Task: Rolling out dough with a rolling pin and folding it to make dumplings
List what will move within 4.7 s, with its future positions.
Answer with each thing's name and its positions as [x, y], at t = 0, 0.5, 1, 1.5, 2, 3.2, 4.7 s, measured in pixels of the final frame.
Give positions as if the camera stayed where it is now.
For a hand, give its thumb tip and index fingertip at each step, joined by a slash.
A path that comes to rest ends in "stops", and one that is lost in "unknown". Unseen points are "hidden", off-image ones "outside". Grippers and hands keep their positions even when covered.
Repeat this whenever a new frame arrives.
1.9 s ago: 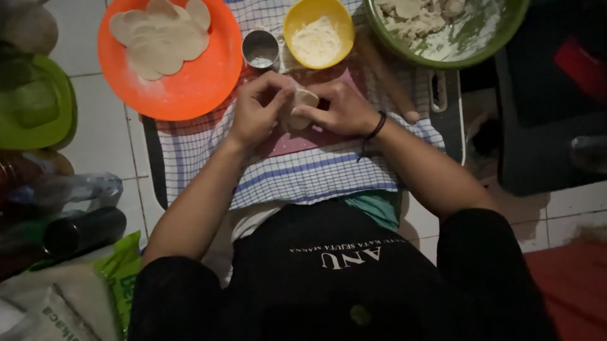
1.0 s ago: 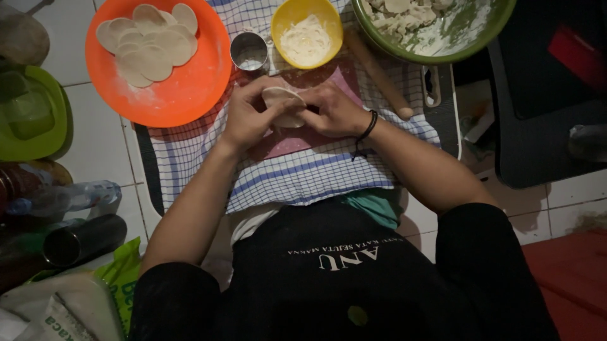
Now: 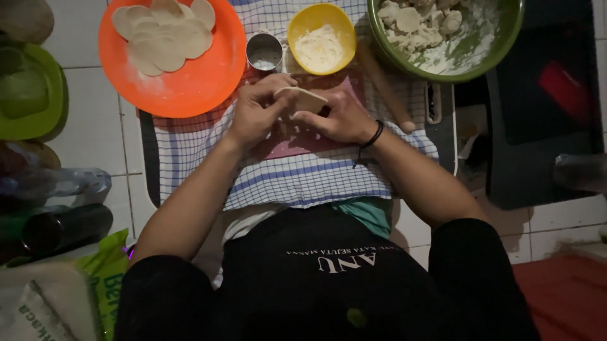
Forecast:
flattened round piece of dough: [303, 100] [303, 109] [303, 94] [297, 99] [298, 80] [300, 102] [297, 90]
left hand: [297, 93]/[293, 105] [304, 103]/[297, 108] [286, 86]/[293, 92] [291, 89]/[298, 98] [298, 94]/[294, 77] [309, 112]/[307, 76] [295, 98]/[298, 88]
right hand: [296, 114]/[308, 122] [295, 122]/[313, 127] [301, 104]/[313, 112] [301, 107]/[300, 100] [301, 98]/[305, 65] [310, 90]/[311, 84] [312, 91]/[303, 87]

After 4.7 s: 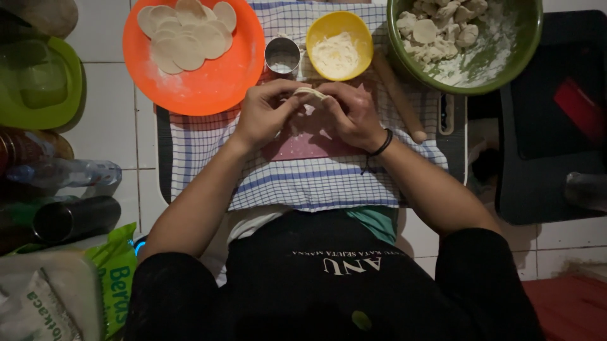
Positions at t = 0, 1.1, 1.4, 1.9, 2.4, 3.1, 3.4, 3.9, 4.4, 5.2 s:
flattened round piece of dough: [309, 95] [312, 106] [313, 102] [313, 98] [311, 105] [314, 116] [309, 112] [311, 107] [313, 104] [315, 104]
left hand: [307, 102]/[310, 93] [304, 95]/[309, 96] [305, 94]/[315, 104] [303, 95]/[310, 103] [312, 105]/[315, 106] [312, 103]/[309, 115] [306, 100]/[310, 104] [319, 122]/[317, 99] [312, 109]/[308, 107] [311, 108]/[308, 107]
right hand: [324, 96]/[315, 92] [318, 105]/[330, 119] [323, 101]/[332, 120] [324, 102]/[331, 125] [321, 103]/[331, 123] [321, 105]/[336, 125] [319, 103]/[329, 124] [317, 105]/[332, 127] [311, 114]/[329, 130] [315, 115]/[329, 128]

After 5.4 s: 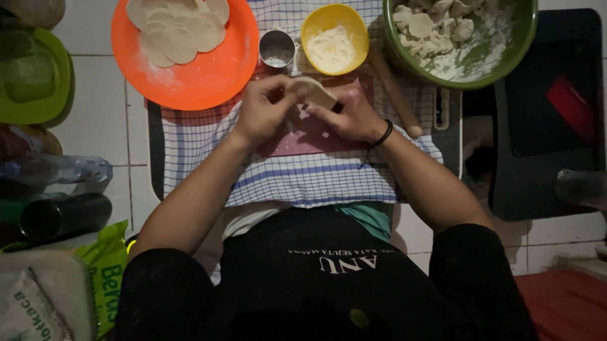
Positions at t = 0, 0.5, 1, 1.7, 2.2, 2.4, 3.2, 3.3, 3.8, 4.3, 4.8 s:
flattened round piece of dough: [313, 94] [313, 104] [311, 105] [311, 96] [313, 102] [314, 105] [315, 109] [313, 107] [313, 104] [307, 94] [307, 92]
left hand: [305, 93]/[303, 98] [309, 98]/[309, 99] [313, 97]/[313, 98] [307, 88]/[308, 91] [313, 91]/[315, 93] [317, 94]/[316, 100] [310, 94]/[317, 96] [309, 90]/[316, 92] [306, 89]/[314, 93] [300, 86]/[306, 84] [304, 91]/[307, 80]
right hand: [308, 107]/[323, 119] [311, 106]/[330, 123] [309, 110]/[324, 123] [315, 102]/[329, 122] [320, 92]/[330, 114] [325, 89]/[329, 111] [322, 88]/[336, 113] [323, 90]/[333, 110] [317, 88]/[328, 112] [311, 103]/[330, 121] [312, 97]/[325, 114]

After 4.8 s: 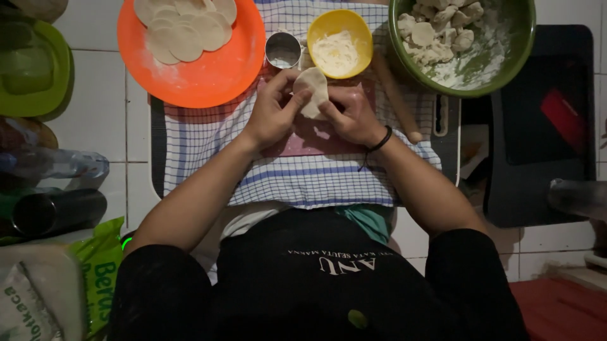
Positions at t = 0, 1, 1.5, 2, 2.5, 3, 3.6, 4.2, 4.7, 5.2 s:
left hand: [309, 91]/[313, 81] [311, 93]/[320, 75] [313, 95]/[321, 77] [316, 100]/[318, 83] [317, 98]/[319, 92] [317, 95]/[317, 89] [320, 102]/[313, 101] [316, 94]/[319, 72] [315, 94]/[321, 81] [309, 80]/[315, 76]
right hand: [317, 98]/[329, 116] [321, 100]/[318, 80] [319, 96]/[320, 76] [323, 88]/[321, 82] [323, 93]/[324, 93] [314, 100]/[312, 85] [319, 109]/[316, 103] [315, 106]/[320, 113] [317, 113]/[323, 121] [309, 112]/[319, 114]

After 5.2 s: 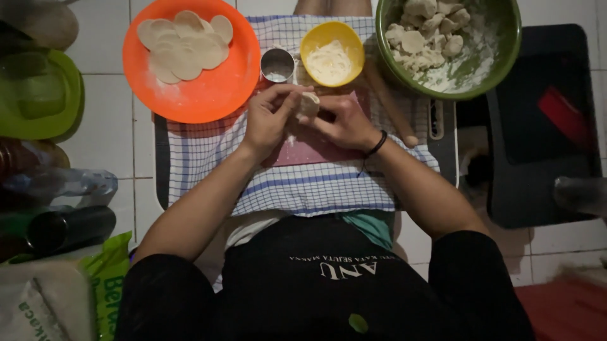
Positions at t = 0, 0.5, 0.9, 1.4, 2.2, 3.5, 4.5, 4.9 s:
left hand: [301, 90]/[307, 86] [305, 103]/[297, 103] [302, 93]/[309, 91] [304, 98]/[309, 101] [316, 114]/[310, 114] [311, 106]/[308, 109] [304, 96]/[303, 98] [309, 105]/[307, 92]
right hand: [303, 120]/[313, 122] [313, 102]/[315, 111] [312, 113]/[319, 122] [307, 116]/[316, 124] [309, 122]/[313, 128] [316, 119]/[324, 128] [306, 112]/[306, 99] [311, 110]/[315, 116]

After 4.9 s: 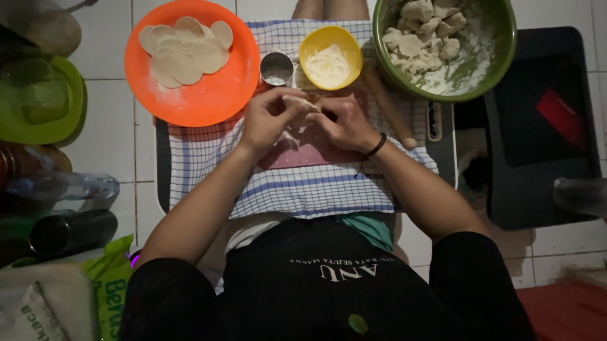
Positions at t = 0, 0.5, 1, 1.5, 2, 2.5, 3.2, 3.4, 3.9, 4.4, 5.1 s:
flattened round piece of dough: [301, 108] [303, 110] [307, 130] [312, 125] [312, 126] [315, 129] [304, 122] [304, 133] [305, 130] [307, 117] [302, 123]
left hand: [307, 108]/[304, 96] [295, 95]/[300, 109] [309, 113]/[309, 118] [305, 107]/[309, 109] [308, 116]/[303, 116] [310, 113]/[315, 117] [303, 102]/[307, 108] [310, 114]/[311, 118] [310, 110]/[310, 115] [301, 111]/[301, 108] [307, 115]/[304, 114]
right hand: [309, 113]/[313, 119] [318, 105]/[319, 124] [311, 114]/[325, 133] [321, 107]/[336, 132] [318, 106]/[333, 130] [316, 107]/[338, 129] [307, 122]/[324, 138] [305, 121]/[321, 136] [307, 118]/[323, 133] [314, 115]/[325, 129] [302, 134]/[316, 140]

